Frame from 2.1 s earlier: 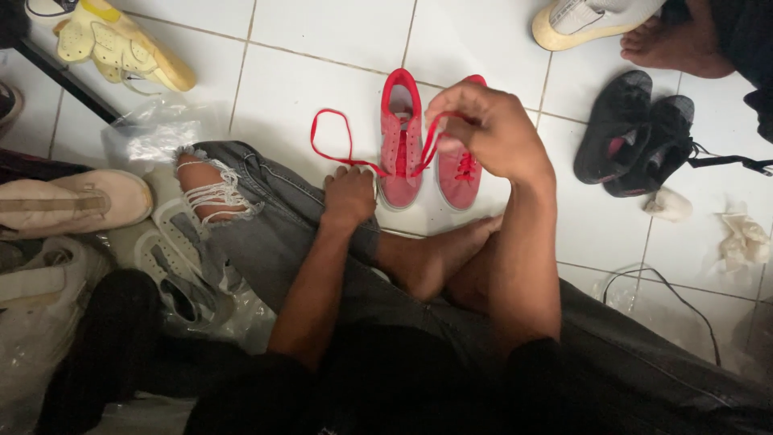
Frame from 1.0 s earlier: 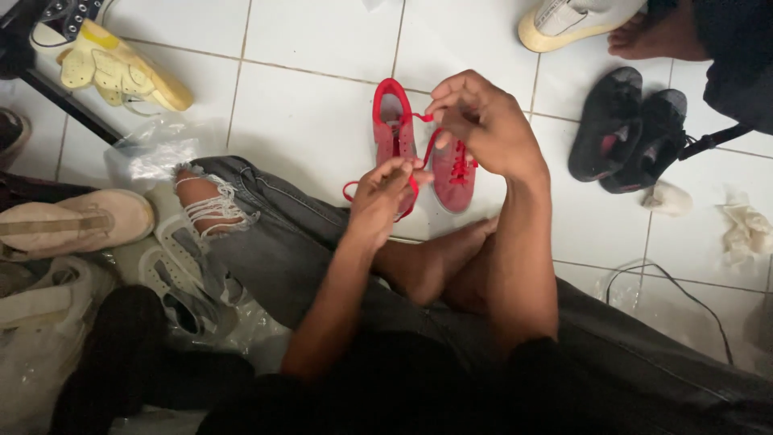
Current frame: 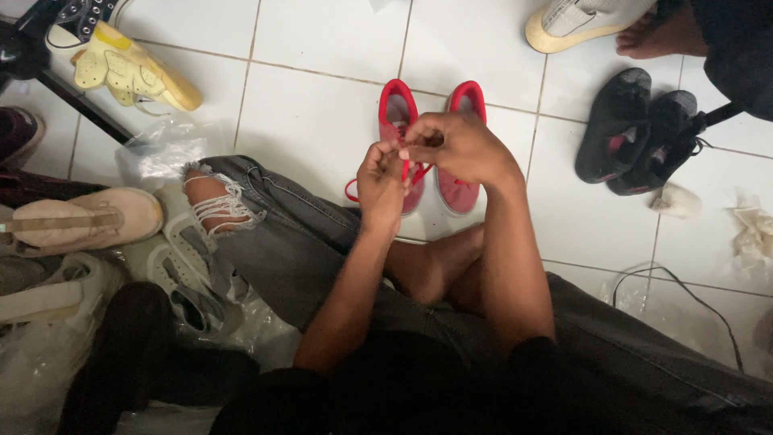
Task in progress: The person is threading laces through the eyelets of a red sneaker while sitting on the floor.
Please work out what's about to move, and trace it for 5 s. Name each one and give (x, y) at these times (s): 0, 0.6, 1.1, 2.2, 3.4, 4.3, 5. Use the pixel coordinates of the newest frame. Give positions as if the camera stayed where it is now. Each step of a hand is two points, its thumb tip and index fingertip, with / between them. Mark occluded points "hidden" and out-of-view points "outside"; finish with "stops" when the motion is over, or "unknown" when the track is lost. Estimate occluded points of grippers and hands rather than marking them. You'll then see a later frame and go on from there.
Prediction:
red shoelace: (407, 167) (410, 166) (410, 156) (389, 149) (386, 147) (371, 153) (393, 175)
left hand: (403, 152)/(403, 147) (396, 154)/(395, 143) (403, 145)/(404, 134) (317, 139)/(321, 131) (322, 147)/(324, 132) (336, 143)/(340, 131) (386, 174)/(393, 162)
right hand: (400, 157)/(404, 145) (407, 156)/(408, 162) (416, 153)/(417, 155) (420, 162)/(431, 179) (421, 160)/(414, 169) (386, 172)/(384, 181) (392, 172)/(388, 178)

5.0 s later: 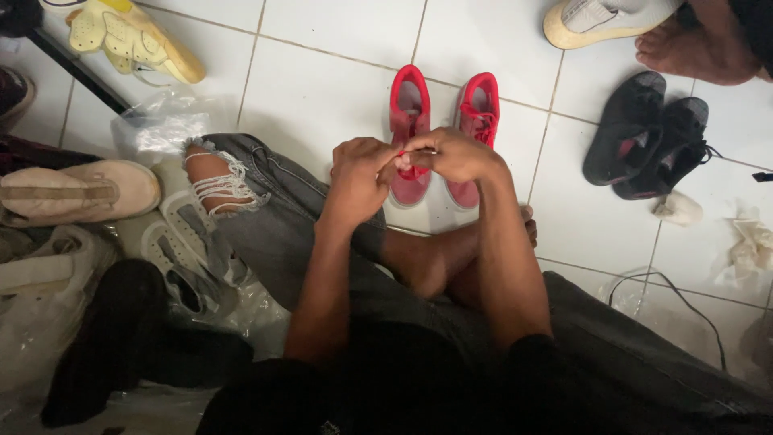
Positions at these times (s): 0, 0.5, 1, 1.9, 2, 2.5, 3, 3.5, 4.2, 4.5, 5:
red shoelace: (405, 164) (388, 147) (395, 138) (398, 135) (398, 136) (402, 137) (401, 143) (398, 139) stops
left hand: (396, 162)/(405, 151) (369, 140)/(371, 132) (400, 174)/(404, 168) (396, 177)/(398, 164) (397, 182)/(402, 162) (401, 176)/(407, 164) (397, 172)/(396, 164) (401, 172)/(393, 165) (398, 178)/(393, 173) (394, 176)/(389, 168) (398, 181)/(396, 176)
right hand: (404, 161)/(399, 166) (394, 160)/(390, 161) (398, 145)/(397, 149) (405, 148)/(401, 139) (408, 142)/(403, 132) (415, 144)/(411, 139) (412, 154)/(407, 146) (418, 142)/(417, 145) (422, 180)/(438, 179) (418, 178)/(435, 181) (423, 179)/(431, 183)

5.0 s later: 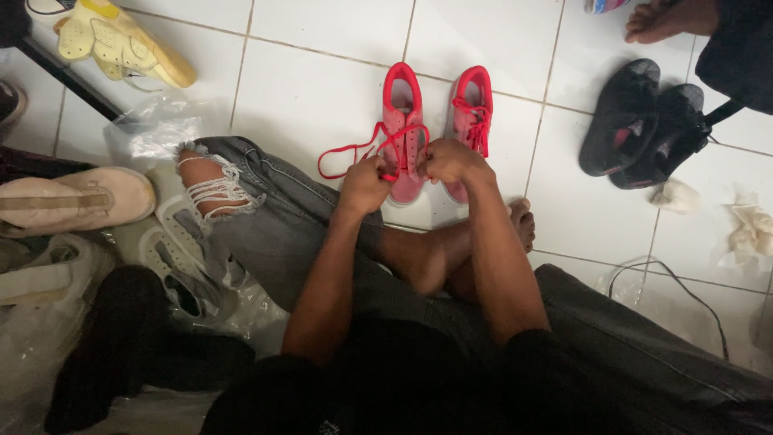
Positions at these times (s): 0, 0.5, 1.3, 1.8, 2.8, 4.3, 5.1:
red sneaker: (402, 134) (386, 134) (387, 132) (387, 132) (382, 130) (394, 133) (392, 134)
left hand: (392, 180)/(389, 175) (387, 180)/(386, 171) (380, 181)/(383, 171) (381, 183)/(384, 171) (381, 175)/(377, 169) (410, 176)/(409, 162) (390, 142)/(392, 142)
right hand: (416, 177)/(425, 181) (414, 171)/(418, 171) (409, 168)/(417, 163) (407, 157)/(409, 171) (406, 165)/(419, 167) (412, 103)/(429, 132) (401, 169)/(401, 163)

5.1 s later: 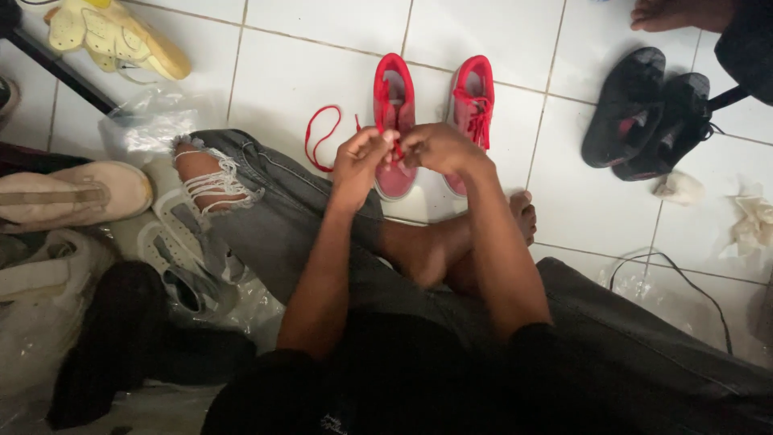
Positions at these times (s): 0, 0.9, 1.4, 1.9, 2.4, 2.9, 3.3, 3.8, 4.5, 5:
red shoelace: (391, 147) (390, 150) (376, 146) (376, 133) (387, 146) (403, 156) (412, 149) (415, 170) (384, 163) (386, 163)
left hand: (391, 137)/(392, 137) (390, 143)/(387, 157) (358, 126)/(358, 132) (393, 138)/(391, 142) (365, 128)/(364, 127) (414, 154)/(412, 156) (424, 172)/(425, 173) (408, 174)/(415, 156) (386, 175)/(376, 156) (388, 171)/(376, 157)
right hand: (401, 164)/(402, 158) (409, 151)/(402, 143) (406, 169)/(403, 160) (393, 156)/(385, 140) (441, 176)/(436, 174) (405, 140)/(396, 132) (407, 123)/(401, 103) (423, 115)/(411, 108) (402, 153)/(400, 151) (399, 161)/(395, 159)

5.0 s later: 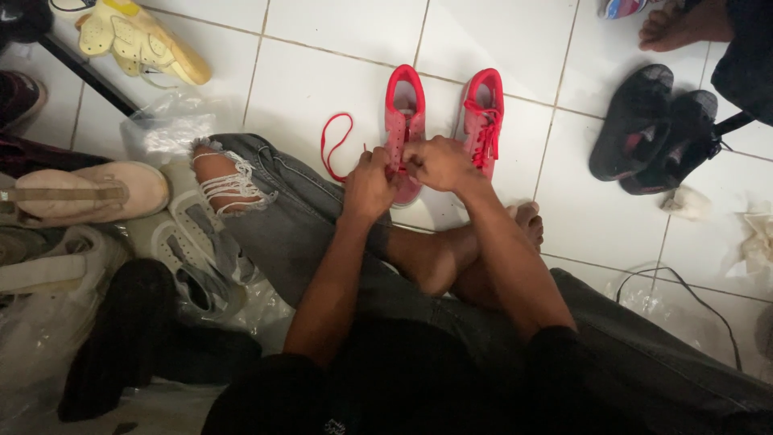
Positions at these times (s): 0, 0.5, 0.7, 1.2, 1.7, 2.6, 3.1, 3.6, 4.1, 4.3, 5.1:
left hand: (398, 177)/(387, 163) (399, 179)/(387, 164) (399, 178)/(388, 165) (400, 179)/(390, 166) (396, 171)/(392, 161) (370, 154)/(371, 147) (394, 175)/(389, 167) (391, 164)/(390, 169) (350, 134)/(357, 151) (396, 175)/(386, 167) (375, 156)/(383, 166)
right hand: (409, 168)/(405, 165) (411, 171)/(403, 166) (411, 172)/(403, 168) (414, 168)/(404, 163) (408, 169)/(404, 165) (401, 161)/(401, 169) (402, 162)/(404, 170) (409, 169)/(404, 170) (410, 171)/(406, 171) (412, 171)/(407, 170) (426, 171)/(424, 167)

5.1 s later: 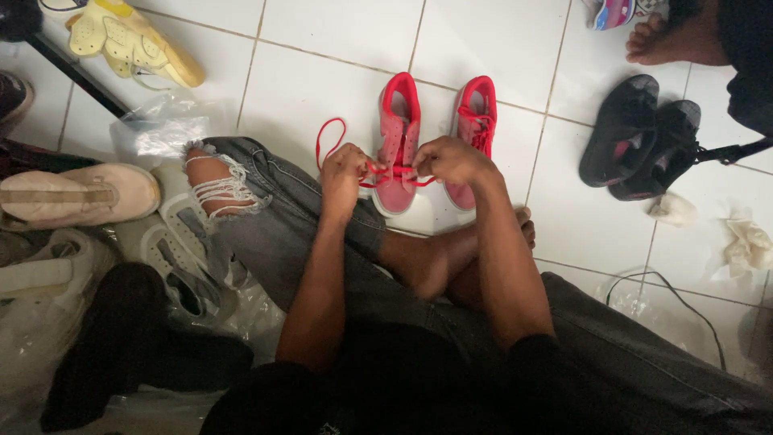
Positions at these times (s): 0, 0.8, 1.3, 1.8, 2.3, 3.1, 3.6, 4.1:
left hand: (368, 157)/(375, 168) (377, 176)/(371, 168) (376, 177)/(374, 173) (377, 179)/(373, 174) (378, 179)/(375, 174) (376, 179)/(373, 173) (374, 176)/(375, 175) (361, 161)/(368, 170)
right hand: (419, 173)/(416, 169) (421, 164)/(407, 146) (421, 160)/(404, 144) (427, 166)/(421, 154) (412, 145)/(414, 135) (416, 146)/(404, 128) (404, 176)/(398, 170) (394, 172)/(388, 174)

